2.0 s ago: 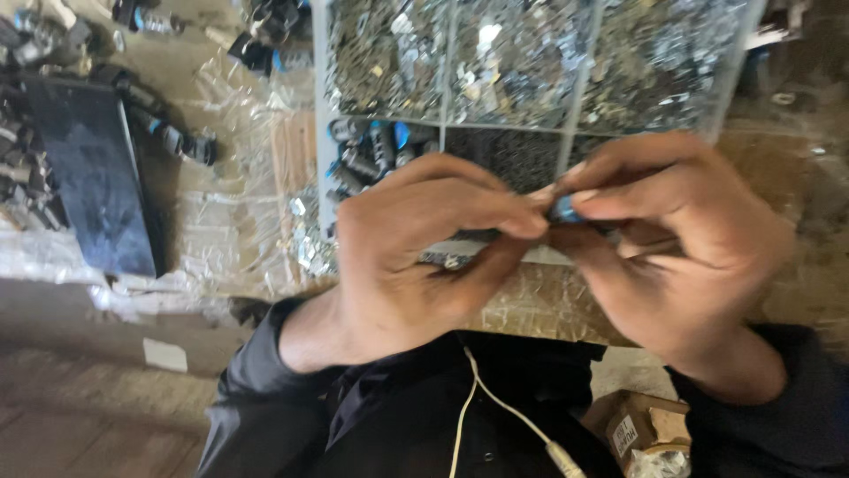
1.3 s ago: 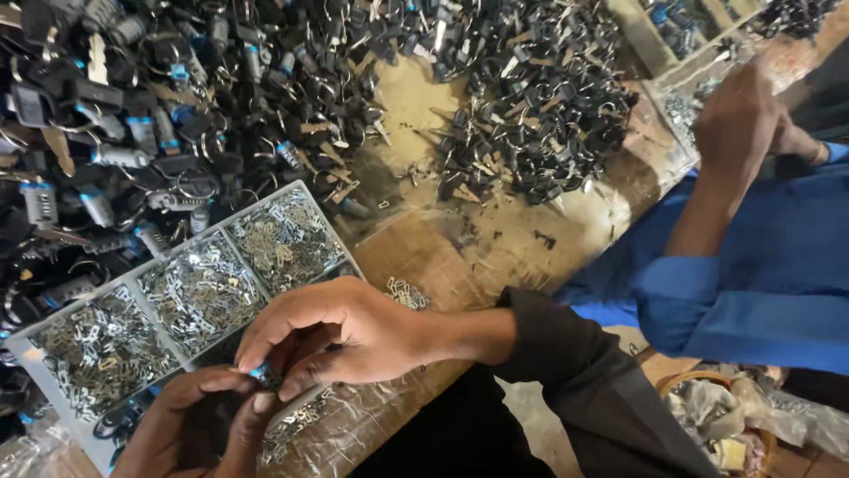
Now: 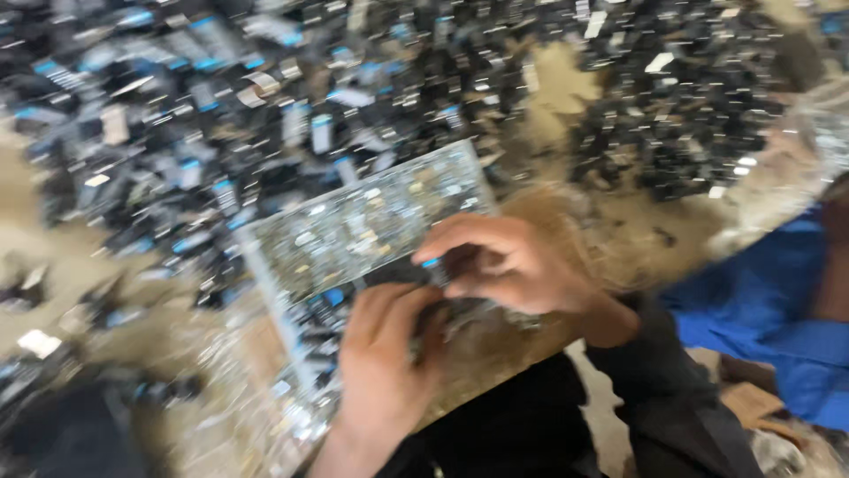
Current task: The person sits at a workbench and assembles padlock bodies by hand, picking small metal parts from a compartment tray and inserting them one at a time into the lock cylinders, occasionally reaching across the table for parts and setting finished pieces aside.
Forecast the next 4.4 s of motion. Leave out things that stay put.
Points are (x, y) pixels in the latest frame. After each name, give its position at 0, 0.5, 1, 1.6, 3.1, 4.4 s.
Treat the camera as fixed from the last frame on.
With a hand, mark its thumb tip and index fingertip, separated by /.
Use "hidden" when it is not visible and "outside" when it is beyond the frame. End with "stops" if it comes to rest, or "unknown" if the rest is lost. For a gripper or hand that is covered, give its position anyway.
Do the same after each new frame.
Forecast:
grey lock cylinder with blue cap: (435, 272) (454, 257) (482, 240) (451, 249) (436, 274) (451, 237)
left hand: (433, 319)/(429, 295) (450, 338)/(430, 293) (443, 325)/(432, 286) (452, 323)/(432, 282) (436, 309)/(435, 299) (459, 292)/(442, 263)
right hand: (452, 294)/(429, 256) (471, 271)/(451, 239) (497, 257)/(480, 223) (465, 270)/(450, 237) (446, 295)/(426, 261) (461, 260)/(447, 219)

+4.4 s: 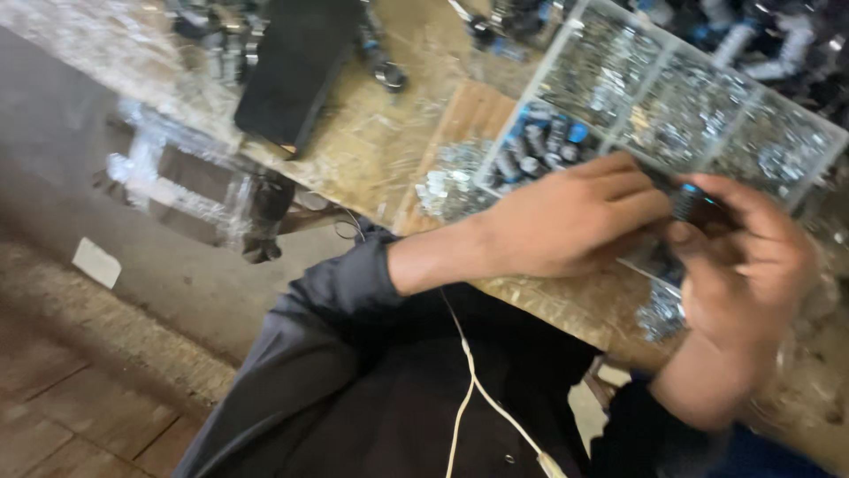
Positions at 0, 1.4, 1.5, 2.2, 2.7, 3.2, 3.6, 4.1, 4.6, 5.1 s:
grey lock cylinder with blue cap: (687, 203) (663, 230) (664, 231) (661, 229) (686, 222) (668, 231) (670, 235) (673, 224) (681, 234) (680, 240)
left hand: (633, 247)/(663, 211) (481, 403)/(527, 394) (507, 411)/(551, 394) (466, 339)/(528, 335) (611, 223)/(621, 210) (660, 239)/(670, 219) (661, 234)/(663, 221) (626, 213)/(622, 202) (671, 222)/(679, 201) (663, 229)/(667, 210)
right hand: (670, 228)/(704, 186) (652, 248)/(674, 215) (654, 246)/(677, 214) (652, 248)/(675, 216) (665, 242)/(704, 213) (649, 248)/(690, 224) (642, 249)/(675, 231) (648, 237)/(697, 214) (653, 237)/(694, 227) (649, 242)/(696, 239)

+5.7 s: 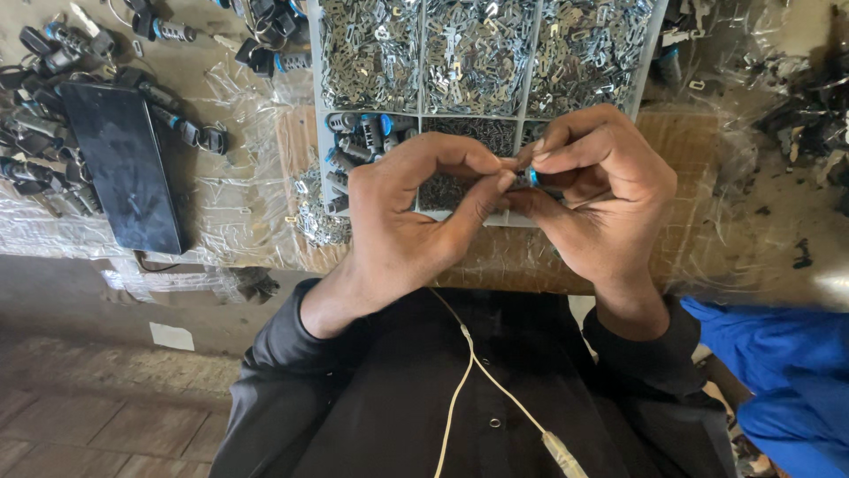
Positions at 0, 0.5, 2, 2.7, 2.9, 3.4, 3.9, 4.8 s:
grey lock cylinder with blue cap: (524, 179) (526, 168) (524, 172) (495, 153) (492, 156) (482, 146) (482, 146) (482, 168)
left hand: (500, 178)/(488, 157) (481, 165)/(483, 142) (475, 177)/(490, 150) (463, 173)/(468, 155) (462, 176)/(457, 170) (446, 171)/(451, 159) (449, 173)/(449, 166) (459, 170)/(459, 158)
right hand: (508, 183)/(543, 165) (515, 184)/(543, 147) (511, 184)/(544, 154) (486, 178)/(506, 129) (491, 186)/(506, 133) (477, 173)/(486, 125) (477, 175)/(489, 126) (476, 184)/(497, 162)

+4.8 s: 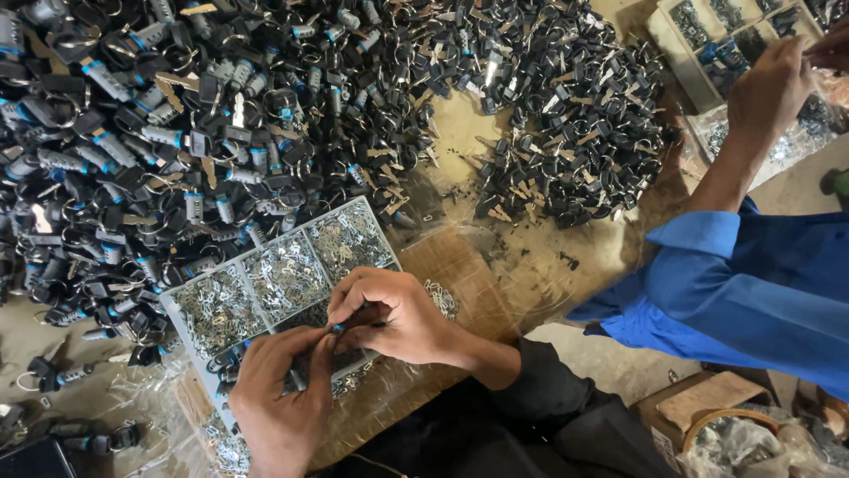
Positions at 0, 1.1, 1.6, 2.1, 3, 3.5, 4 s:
grey lock cylinder with blue cap: (337, 331) (340, 321) (499, 391) (473, 405) (554, 385) (503, 326) (504, 387)
pair of black-headed keys on a ring: hidden hidden hidden hidden (497, 368) (463, 343) (463, 343)
left hand: (322, 341)/(316, 334) (317, 358)/(300, 345) (522, 229)/(511, 229) (509, 169)/(519, 152) (454, 406)/(466, 383) (399, 405)/(402, 393) (377, 438)/(374, 424)
right hand: (342, 343)/(343, 322) (347, 341)/(333, 302) (497, 419)/(504, 376) (474, 431)/(478, 397) (540, 407)/(562, 374) (499, 347)/(517, 311) (498, 413)/(513, 375)

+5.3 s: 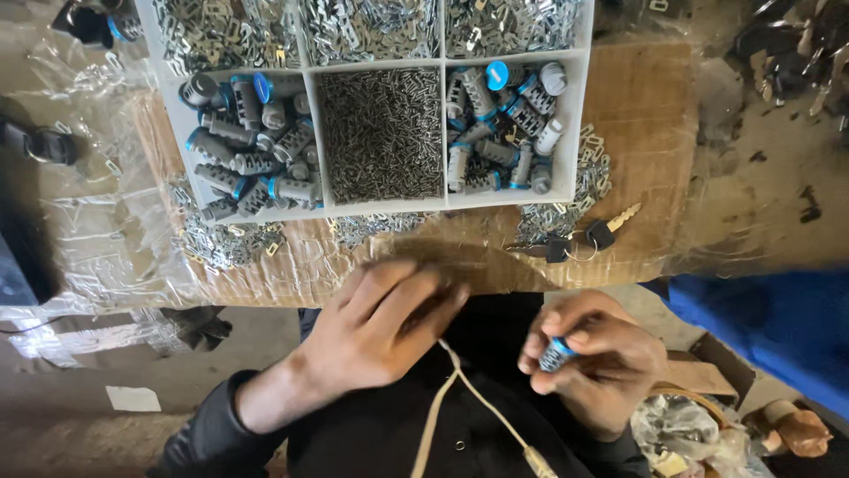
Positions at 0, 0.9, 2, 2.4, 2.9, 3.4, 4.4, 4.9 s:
grey lock cylinder with blue cap: (556, 353) (378, 324) (452, 339) (478, 332) (530, 343) (549, 362) (354, 373) (428, 337)
left hand: (433, 321)/(456, 295) (350, 354)/(369, 337) (362, 340)/(360, 341) (461, 340)/(465, 330) (485, 283)/(507, 245) (469, 303)/(479, 263) (330, 381)/(323, 352) (309, 330)/(312, 302)
right hand: (545, 381)/(567, 346) (400, 345)/(393, 309) (448, 365)/(457, 316) (474, 355)/(483, 311) (517, 362)/(535, 326) (537, 379)/(556, 348) (376, 379)/(360, 342) (431, 354)/(428, 312)

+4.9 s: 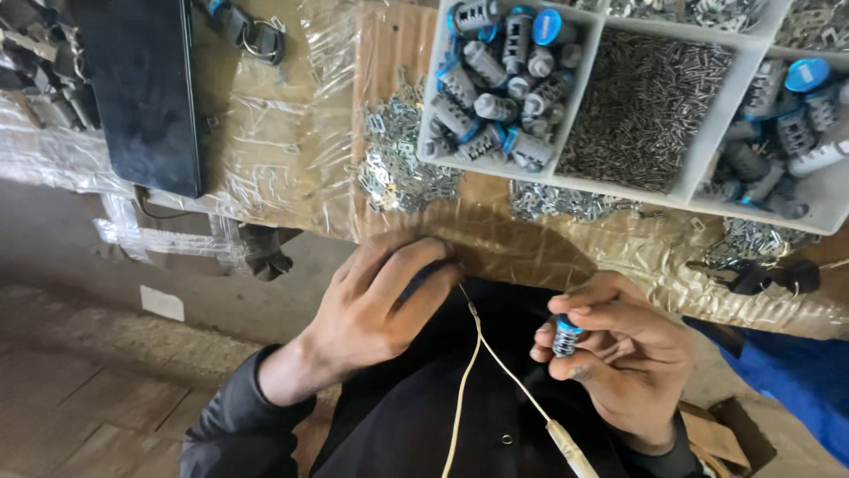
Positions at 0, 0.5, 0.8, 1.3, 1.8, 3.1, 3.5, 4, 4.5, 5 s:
grey lock cylinder with blue cap: (566, 337) (615, 349) (621, 347) (599, 341) (615, 365) (607, 352) (639, 373) (589, 326) (640, 403) (763, 353)
pair of black-headed keys on a ring: (773, 279) (773, 279) (773, 279) (773, 279) (773, 279) (773, 279) (773, 279) (773, 279) (773, 279) (624, 302)
left hand: (436, 295)/(455, 269) (518, 335)/(531, 327) (573, 316)/(593, 313) (575, 352)/(599, 349) (608, 353)/(652, 311) (567, 285)/(595, 228) (534, 307)/(551, 285) (569, 338)/(580, 337) (619, 410)/(672, 366) (713, 381)/(714, 325)
right hand: (565, 354)/(574, 311) (604, 368)/(632, 319) (609, 369)/(632, 323) (578, 368)/(601, 322) (606, 385)/(625, 350) (601, 370)/(621, 333) (630, 385)/(653, 353) (578, 351)/(597, 310) (616, 434)/(635, 382) (762, 364)/(772, 332)

